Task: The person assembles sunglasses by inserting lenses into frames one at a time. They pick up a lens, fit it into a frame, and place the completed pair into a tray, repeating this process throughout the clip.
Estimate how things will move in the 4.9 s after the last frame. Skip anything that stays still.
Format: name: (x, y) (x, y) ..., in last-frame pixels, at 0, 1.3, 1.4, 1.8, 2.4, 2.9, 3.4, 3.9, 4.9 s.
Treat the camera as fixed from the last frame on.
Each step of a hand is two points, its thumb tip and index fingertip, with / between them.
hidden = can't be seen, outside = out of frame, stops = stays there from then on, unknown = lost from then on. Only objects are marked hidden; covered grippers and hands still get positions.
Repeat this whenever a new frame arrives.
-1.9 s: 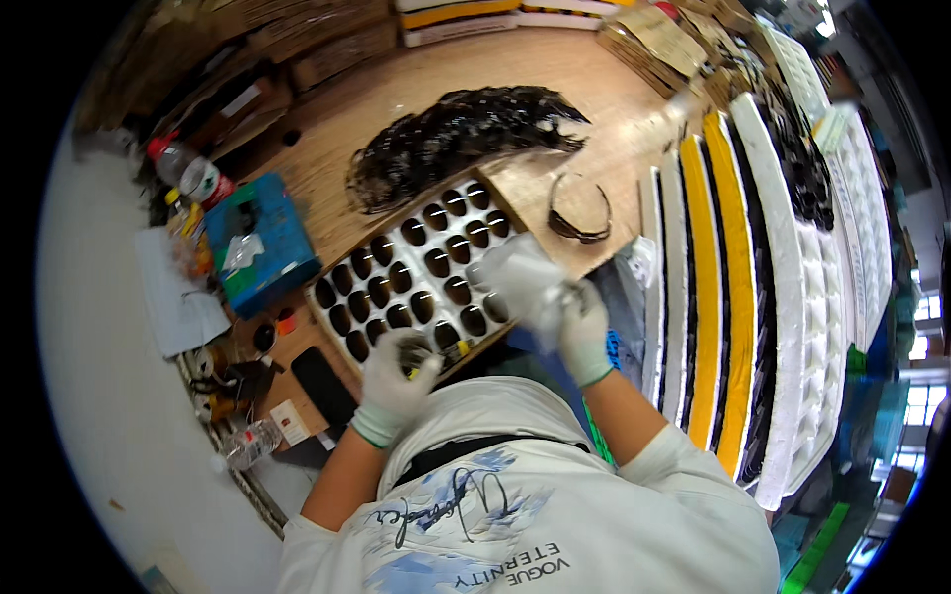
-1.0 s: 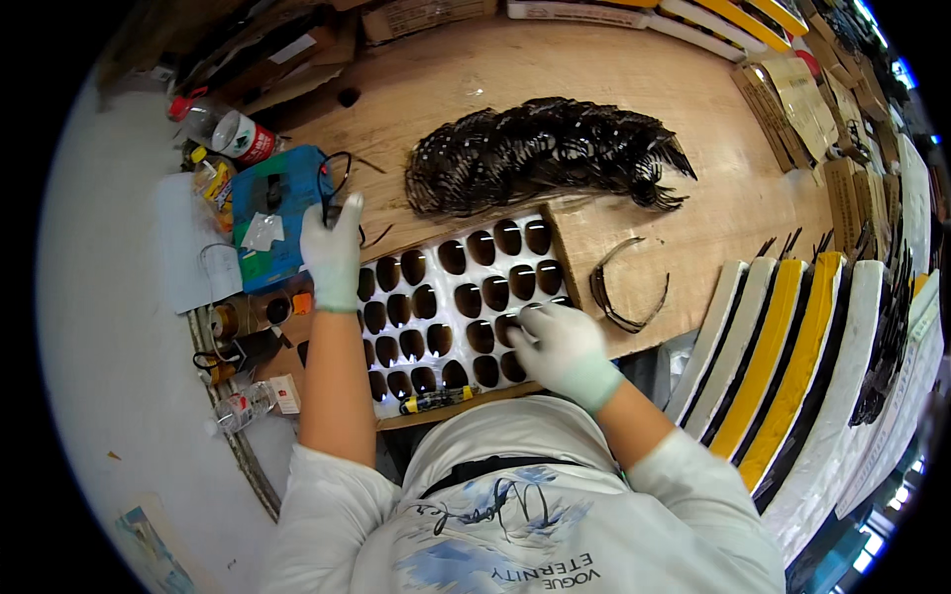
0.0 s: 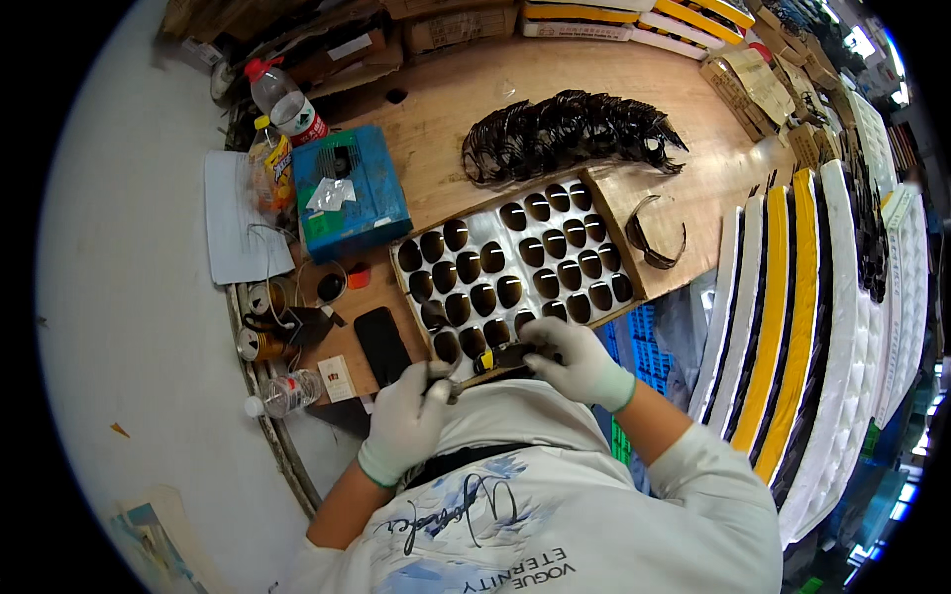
dark sunglasses frame: (473, 365) (500, 387) (505, 386) (565, 304) (613, 255) (521, 357) (500, 402) (487, 408) (631, 269)
brown tinted lens: (513, 355) (510, 384) (515, 383) (574, 300) (634, 268) (541, 374) (518, 417) hidden hidden
brown tinted lens: (513, 217) (513, 217) (513, 217) (513, 217) (498, 221) (510, 343) (476, 395) hidden hidden
left hand: (446, 387)/(449, 376) (484, 414)/(485, 393) (495, 411)/(493, 384) (569, 326)/(561, 302) (509, 228)/(493, 222) (489, 348)/(505, 336) (471, 417)/(476, 404) (458, 390)/(469, 390) (538, 338)/(537, 302)
right hand: (531, 358)/(523, 337) (522, 389)/(523, 404) (525, 391)/(524, 400) (576, 310)/(583, 266) (628, 290)/(617, 241) (535, 384)/(526, 385) (526, 420)/(516, 427) (503, 424)/(498, 403) (637, 291)/(640, 267)

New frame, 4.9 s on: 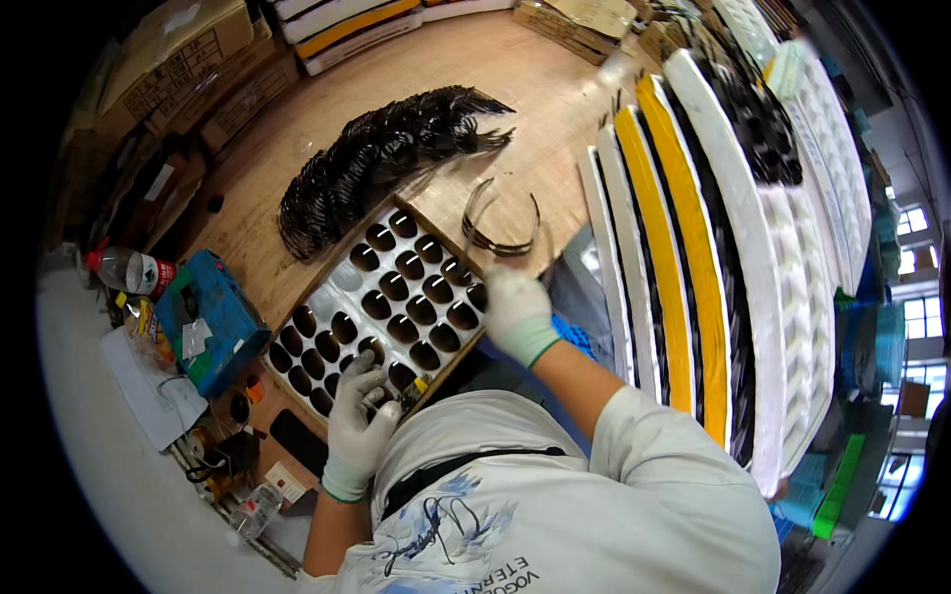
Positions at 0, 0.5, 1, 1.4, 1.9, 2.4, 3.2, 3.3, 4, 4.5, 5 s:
cardboard tray of lenses: (374, 322) (374, 322) (374, 322) (374, 322) (374, 322) (374, 322) (374, 322) (374, 322) (384, 334) (384, 343) (380, 341)
small stack of sunglasses: (492, 242) (492, 242) (485, 232) (483, 232) (487, 223) (755, 178) (760, 215) (776, 214) hidden hidden hidden
dark sunglasses frame: (478, 279) (504, 241) (496, 241) (491, 241) (487, 228) (753, 184) (760, 220) (778, 219) hidden hidden hidden
left hand: (390, 408)/(379, 372) (405, 366)/(402, 346) (405, 367)/(402, 350) (398, 385)/(395, 369) (360, 427)/(343, 403) (402, 413)/(394, 390) (437, 388)/(420, 367) (418, 406)/(394, 388) (370, 450)/(338, 435) (358, 455)/(333, 445) (286, 258)/(272, 259)
right hand: (493, 299)/(489, 272) (498, 246)/(496, 237) (480, 249)/(497, 233) (486, 249)/(494, 225) (494, 246)/(495, 228) (765, 199)/(763, 170) (763, 239)/(753, 199) (781, 238)/(773, 198) (481, 296)/(506, 257) (498, 333)/(508, 289) (447, 105)/(466, 79)

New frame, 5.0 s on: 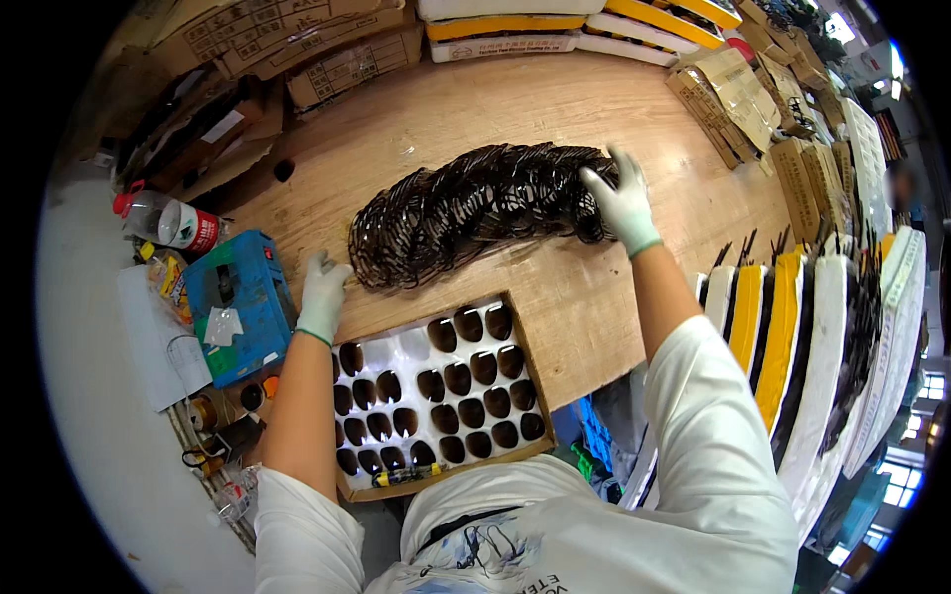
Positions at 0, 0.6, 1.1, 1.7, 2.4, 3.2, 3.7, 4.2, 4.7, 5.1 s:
pile of empty dark frames: (483, 200) (473, 231) stops
dark sunglasses frame: hidden (347, 295) (289, 307) (313, 535) (375, 536) (349, 537) (363, 514) (453, 476) (518, 377) (416, 477)
brown tinted lens: (388, 386) (388, 386) (388, 386) (415, 423) (372, 535) (349, 534) (361, 511) (461, 482) (523, 400) (432, 499)
brown tinted lens: (431, 385) (431, 385) (431, 385) (431, 385) (431, 385) (431, 385) (431, 385) (431, 385) (427, 383) (405, 484)
left hand: (346, 267)/(330, 255) (358, 302)/(352, 284) (301, 303)/(300, 313) (325, 562)/(321, 543) (368, 552)/(376, 544) (341, 550)/(355, 542) (366, 532)/(361, 507) (440, 413)/(432, 389) (431, 391)/(414, 369) (396, 492)/(393, 472)
right hand: (585, 174)/(612, 148) (462, 196)/(478, 166) (409, 390)/(400, 368) (432, 433)/(418, 414) (389, 532)/(387, 516) (359, 538)/(373, 540) (370, 520)/(383, 515) (487, 484)/(488, 477) (534, 408)/(515, 346) (435, 514)/(424, 485)

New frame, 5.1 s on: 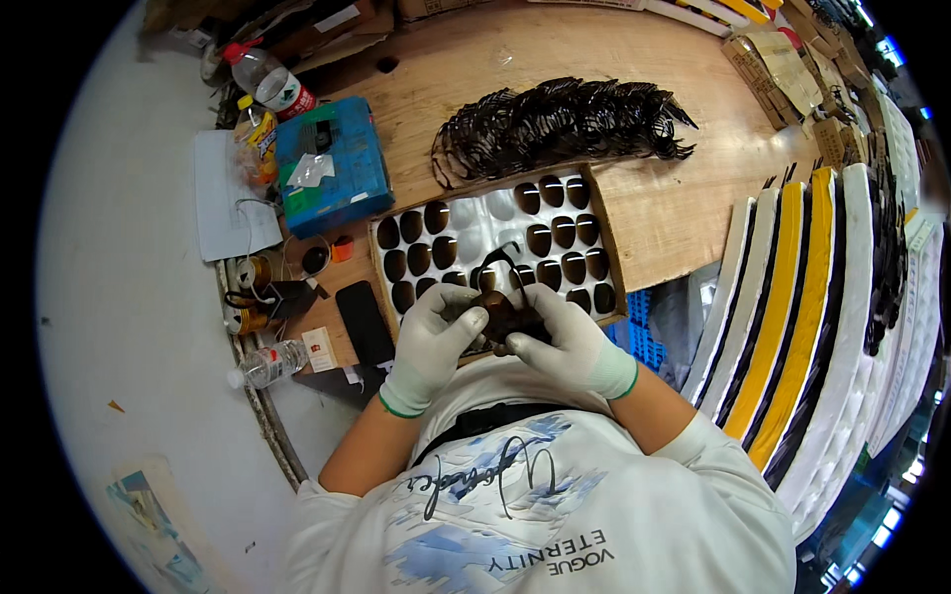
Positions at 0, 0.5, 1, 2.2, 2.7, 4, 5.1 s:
dark sunglasses frame: (502, 297) (449, 376) (438, 387) (471, 355) (661, 261) (654, 253) (654, 253)
dark sunglasses frame: hidden hidden hidden hidden (423, 173) (412, 361) (433, 398)
brown tinted lens: (514, 325) (470, 393) (460, 400) (481, 376) hidden hidden hidden
brown tinted lens: (487, 309) (452, 359) (442, 366) (447, 326) hidden hidden hidden
brown tinted lens: (480, 283) (480, 283) (480, 283) (480, 283) (480, 283) (424, 366) (435, 394)
left hand: (479, 312)/(475, 298) (424, 377)/(441, 357) (420, 384)/(432, 373) (440, 366)/(454, 329) (425, 174)/(419, 173) (401, 386)/(417, 372) (416, 419)/(427, 416)
right hand: (516, 340)/(508, 308) (476, 389)/(464, 383) (467, 400)/(463, 402) (502, 426)/(464, 370) (659, 277)/(651, 258) (439, 377)/(436, 345) (460, 397)/(457, 408)

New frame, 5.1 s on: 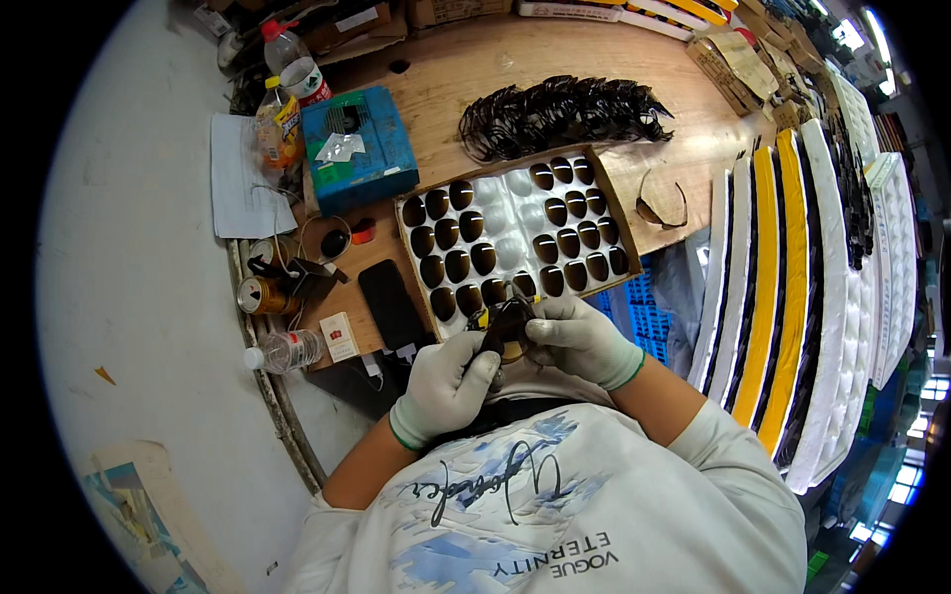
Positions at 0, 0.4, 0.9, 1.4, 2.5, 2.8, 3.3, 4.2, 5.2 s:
dark sunglasses frame: (502, 331) (511, 328) (531, 308) (582, 265) (630, 207) (590, 245) (505, 298) (494, 324) (598, 244)
brown tinted lens: (508, 322) (519, 321) (536, 303) (581, 266) (633, 236) (595, 279) (516, 326) (510, 335) hidden
brown tinted lens: (545, 248) (545, 248) (545, 248) (545, 248) (514, 246) (450, 267) (471, 302) (470, 312) hidden
left hand: (487, 354)/(493, 357) (495, 339)/(499, 356) (531, 336)/(528, 310) (575, 294)/(564, 267) (518, 248)/(506, 243) (464, 268)/(455, 258) (473, 310)/(465, 283) (478, 320)/(472, 327) (557, 272)/(550, 246)
right hand: (532, 323)/(526, 340) (533, 329)/(537, 350) (549, 327)/(538, 339) (581, 294)/(585, 285) (639, 266)/(608, 204) (593, 279)/(573, 242) (519, 338)/(498, 304) (511, 354)/(510, 340) (606, 273)/(598, 246)

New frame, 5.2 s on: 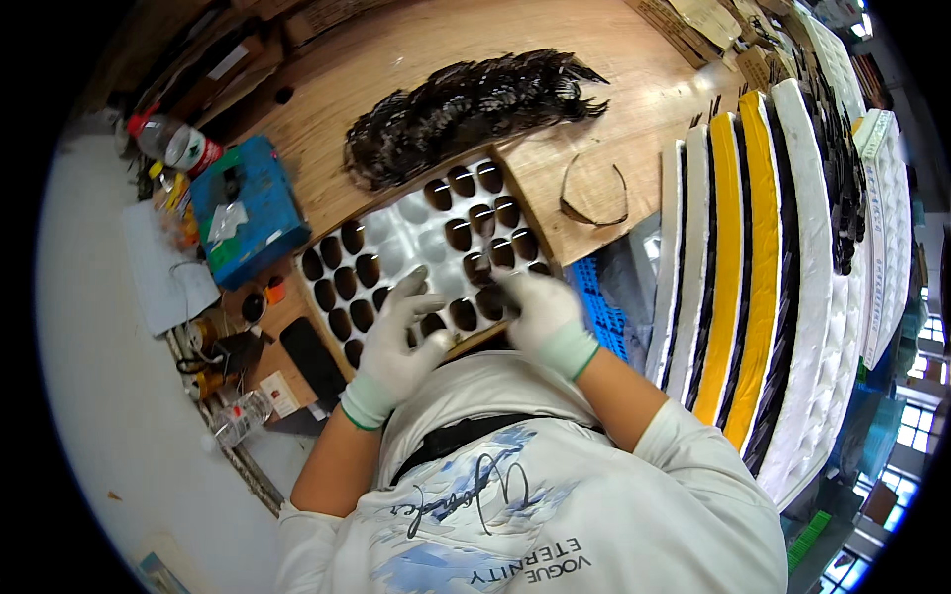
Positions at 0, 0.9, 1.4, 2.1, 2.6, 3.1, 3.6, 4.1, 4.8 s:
dark sunglasses frame: (499, 282) (585, 214) stops
dark sunglasses frame: hidden (293, 174) (334, 388) (367, 408) (372, 421) (367, 421) (377, 387) (484, 322) (475, 308)
brown tinted lens: (432, 325) (432, 325) (425, 323) (376, 407) (376, 415) (369, 417) (376, 384) (513, 328) (489, 334)
brown tinted lens: (464, 313) (464, 313) (464, 313) (464, 313) (464, 313) (464, 313) (464, 313) (459, 316) (443, 322)
left hand: (438, 340)/(431, 306) (297, 169)/(300, 172) (338, 420)/(343, 398) (369, 440)/(379, 420) (368, 450)/(380, 439) (358, 440)/(373, 444) (382, 411)/(376, 386) (459, 314)/(456, 294) (435, 321)/(427, 300)
right hand: (515, 311)/(504, 278) (546, 242)/(548, 223) (429, 332)/(438, 312) (397, 413)/(387, 386) (393, 402)/(400, 421) (386, 418)/(407, 434) (394, 399)/(406, 394) (534, 320)/(541, 322) (490, 340)/(472, 296)

